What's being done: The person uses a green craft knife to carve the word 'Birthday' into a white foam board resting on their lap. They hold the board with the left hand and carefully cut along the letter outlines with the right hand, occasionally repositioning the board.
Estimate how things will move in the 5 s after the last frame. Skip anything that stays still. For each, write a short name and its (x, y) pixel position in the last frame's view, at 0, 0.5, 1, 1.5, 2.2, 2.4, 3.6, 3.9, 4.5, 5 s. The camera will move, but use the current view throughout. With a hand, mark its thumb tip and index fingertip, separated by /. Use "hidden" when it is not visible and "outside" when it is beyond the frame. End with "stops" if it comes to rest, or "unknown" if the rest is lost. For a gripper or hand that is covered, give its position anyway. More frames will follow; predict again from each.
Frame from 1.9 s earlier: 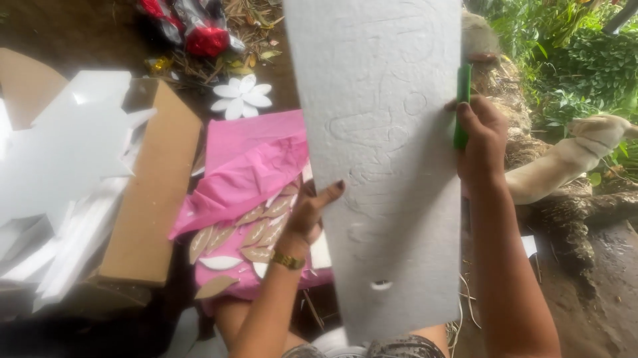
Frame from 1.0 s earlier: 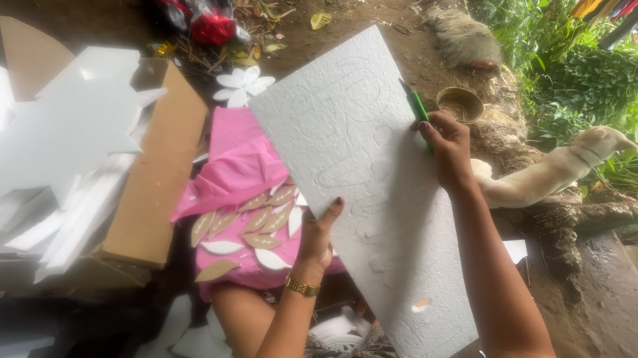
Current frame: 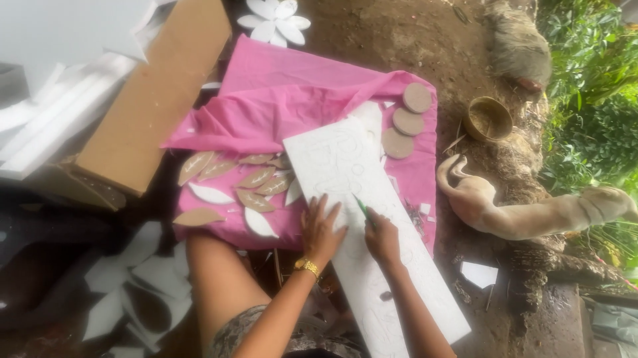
green craft knife: (366, 213) (360, 206) (358, 199) (359, 197) (356, 205) (355, 208) (358, 208) (379, 207) (367, 209) (366, 208)
right hand: (368, 221)/(367, 209) (363, 213)/(353, 202) (365, 209)/(351, 200) (368, 206)/(357, 197) (359, 216)/(359, 214) (359, 217)/(358, 215) (367, 225)/(359, 212) (384, 221)/(374, 207) (371, 220)/(367, 209) (370, 219)/(365, 208)

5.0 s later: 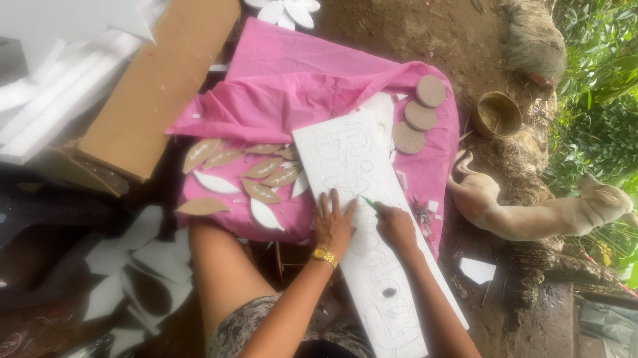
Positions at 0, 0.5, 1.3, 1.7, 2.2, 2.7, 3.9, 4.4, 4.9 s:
green craft knife: (373, 205) (373, 203) (371, 208) (376, 207) (378, 207) (400, 202) (387, 212) (387, 211) (406, 213)
right hand: (376, 216)/(372, 204) (379, 216)/(371, 203) (375, 219)/(372, 214) (378, 223)/(377, 215) (384, 220)/(385, 215) (405, 215)/(395, 199) (393, 224)/(385, 211) (392, 224)/(384, 217) (412, 227)/(403, 214)

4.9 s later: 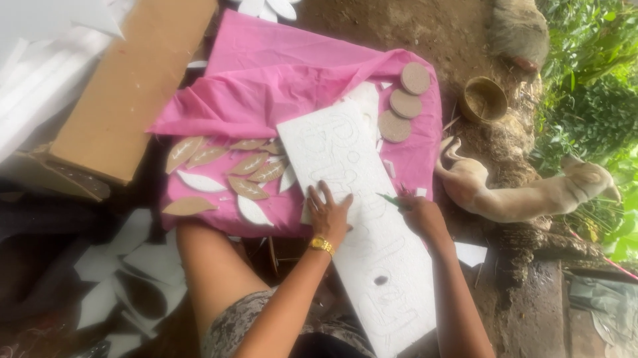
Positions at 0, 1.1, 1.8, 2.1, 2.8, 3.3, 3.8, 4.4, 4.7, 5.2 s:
green craft knife: (394, 201) (384, 190) (395, 187) (393, 193) (345, 186) (344, 181) (340, 180) (338, 179) (339, 180) (344, 181)
left hand: (349, 226)/(351, 196) (350, 226)/(352, 194) (350, 225)/(352, 194) (349, 225)/(351, 194) (350, 225)/(326, 188) stops
right hand: (400, 215)/(391, 202) (393, 198)/(382, 196) (401, 193)/(398, 192) (400, 197)/(397, 197) (349, 196)/(340, 184) (346, 190)/(341, 183) (344, 188)/(340, 183) (342, 184)/(340, 180) (344, 186)/(342, 183) (349, 186)/(348, 182)

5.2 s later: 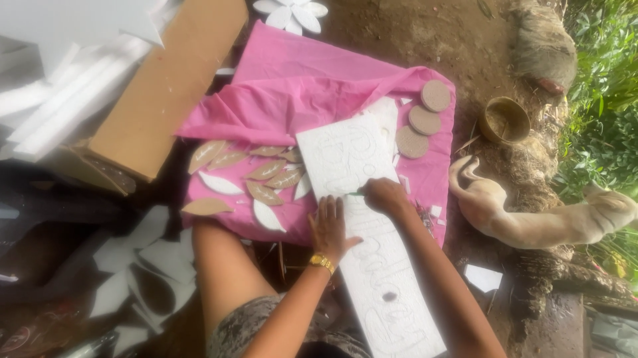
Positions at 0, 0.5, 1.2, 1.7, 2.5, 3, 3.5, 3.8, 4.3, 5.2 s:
green craft knife: (359, 193) (368, 195) (360, 191) (387, 188) (356, 195) (360, 189) (354, 183) (354, 181) (357, 180) (365, 179)
right hand: (363, 198)/(362, 195) (370, 204)/(370, 199) (363, 199)/(356, 191) (393, 199)/(385, 188) (359, 201)/(354, 192) (363, 196)/(358, 189) (360, 192)/(357, 187) (360, 185)/(357, 184) (363, 183)/(359, 182) (372, 184)/(369, 182)

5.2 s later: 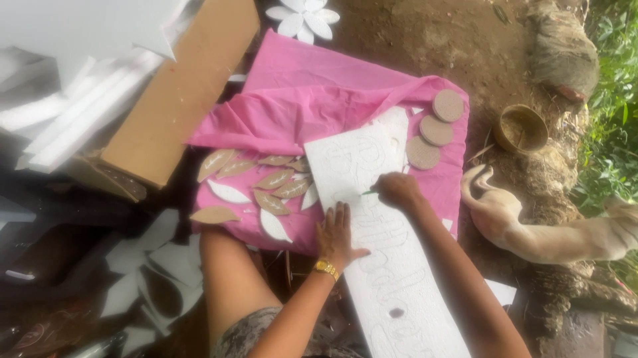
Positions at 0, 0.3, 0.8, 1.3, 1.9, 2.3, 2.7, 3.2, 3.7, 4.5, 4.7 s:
right hand: (381, 196)/(377, 194) (384, 194)/(378, 194) (389, 193)/(384, 192) (388, 198)/(380, 190) (380, 206)/(373, 202) (380, 207)/(374, 205) (378, 207)/(376, 207) (380, 205)/(375, 208) (383, 200)/(375, 190) (379, 184)/(378, 184) (381, 183)/(381, 183)

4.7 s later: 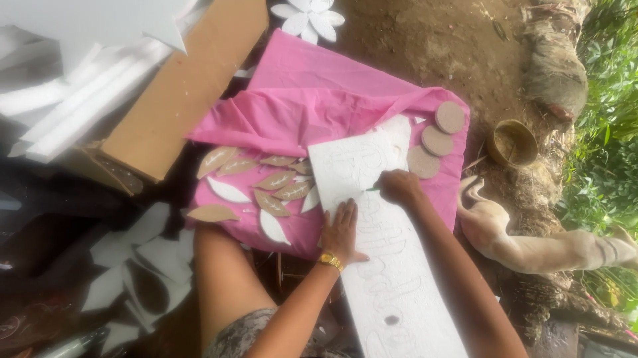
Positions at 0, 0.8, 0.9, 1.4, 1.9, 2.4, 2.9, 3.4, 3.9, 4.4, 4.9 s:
white foam board with Birthday lettering: (382, 253) (385, 256) (387, 255) (397, 247) (422, 195) (405, 217) stops
green craft knife: (374, 188) (439, 223) (467, 278) outside (417, 240) (372, 234) (366, 229) (366, 232) (364, 237) (366, 246) (371, 245)
left hand: (367, 257)/(356, 206) (371, 232)/(356, 205) (346, 192)/(341, 179) (331, 137)/(318, 133) (300, 227)/(289, 227) (360, 243)/(354, 210) (358, 242)/(350, 209) stops
right hand: (382, 189)/(381, 190) (440, 234)/(436, 224) (471, 286)/(469, 303) outside/(456, 356) (410, 257)/(410, 250) (365, 247)/(371, 231) (359, 244)/(364, 227) (361, 245)/(365, 228) (363, 251)/(364, 234) (367, 262)/(366, 244) (381, 267)/(370, 244)

